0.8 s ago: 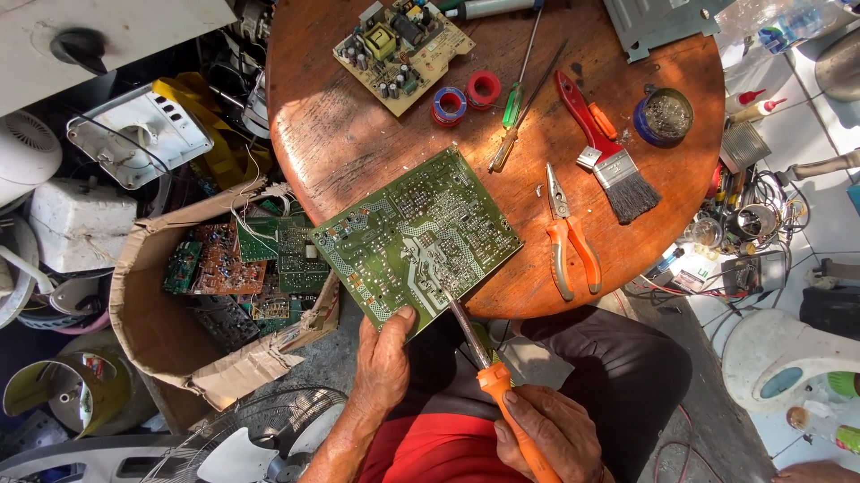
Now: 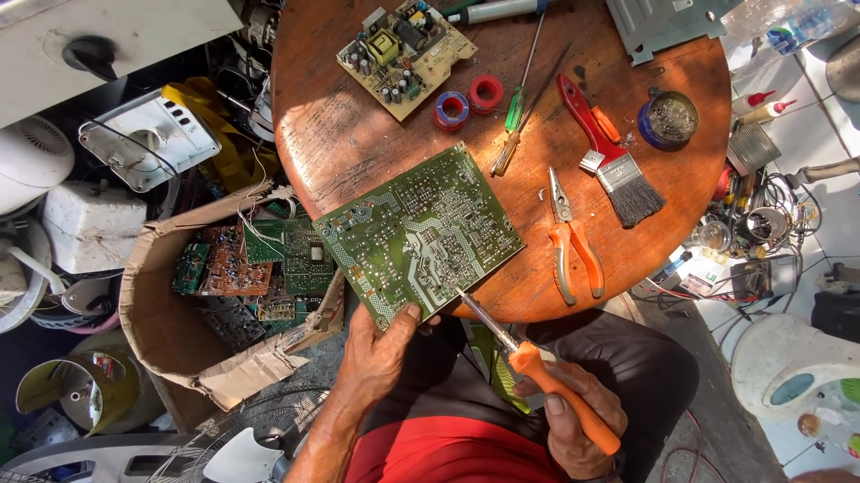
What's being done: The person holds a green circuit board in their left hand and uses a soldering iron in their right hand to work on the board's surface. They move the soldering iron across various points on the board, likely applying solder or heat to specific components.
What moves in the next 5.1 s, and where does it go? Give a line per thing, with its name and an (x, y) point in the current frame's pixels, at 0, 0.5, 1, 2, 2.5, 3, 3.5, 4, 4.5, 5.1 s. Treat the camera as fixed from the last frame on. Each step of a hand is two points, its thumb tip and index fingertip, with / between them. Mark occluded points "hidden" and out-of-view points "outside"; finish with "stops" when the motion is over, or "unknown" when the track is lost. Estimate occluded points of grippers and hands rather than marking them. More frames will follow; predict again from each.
orange-handled soldering iron: (536, 372) (528, 365) (530, 365) (534, 357) (543, 346) (539, 352) (534, 356) (536, 354) (522, 372) (522, 386)
left hand: (412, 306)/(413, 290) (406, 296)/(399, 275) (404, 295)/(398, 269) (403, 295)/(399, 273) (404, 296)/(398, 270) (403, 295)/(397, 272) (407, 292)/(401, 273) (409, 291)/(398, 274) (398, 285)/(394, 265) (416, 303)/(415, 299)
right hand: (552, 394)/(552, 365) (541, 391)/(539, 362) (543, 389)/(542, 357) (552, 377)/(544, 347) (569, 365)/(557, 335) (559, 374)/(553, 342) (547, 376)/(542, 347) (551, 374)/(546, 347) (533, 402)/(538, 369) (516, 420)/(532, 387)

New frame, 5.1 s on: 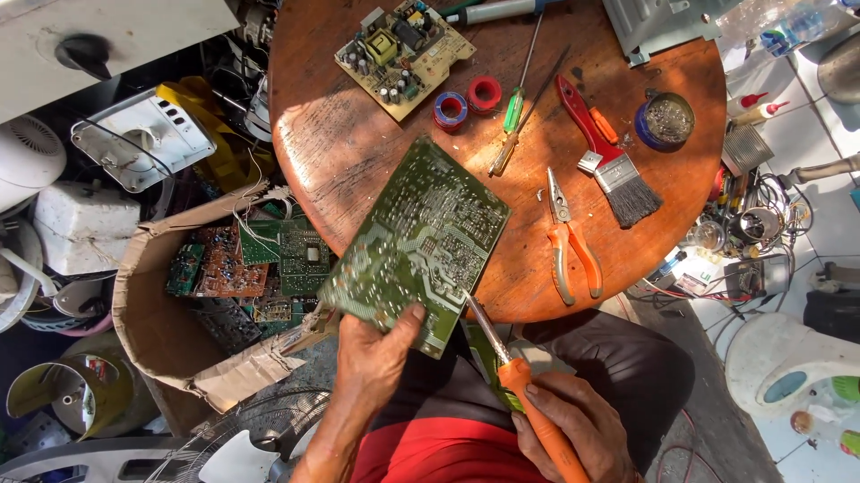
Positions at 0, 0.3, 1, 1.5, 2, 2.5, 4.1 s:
large green circuit board: (421, 247) (427, 253) (430, 256) stops
orange-handled soldering iron: (521, 386) (531, 387) (535, 389) (527, 392) (530, 394) (527, 391) (537, 397)
left hand: (415, 305)/(414, 300) (436, 319)/(426, 302) (444, 327)/(425, 303) (457, 334)/(437, 313) (454, 341)/(431, 316) (406, 345)/(454, 328) (451, 329)/(431, 305)
right hand: (515, 421)/(531, 388) (527, 422)/(543, 392) (533, 414)/(547, 396) (522, 419)/(536, 399) (527, 419)/(540, 400) (521, 417)/(535, 396) (535, 425)/(551, 404)

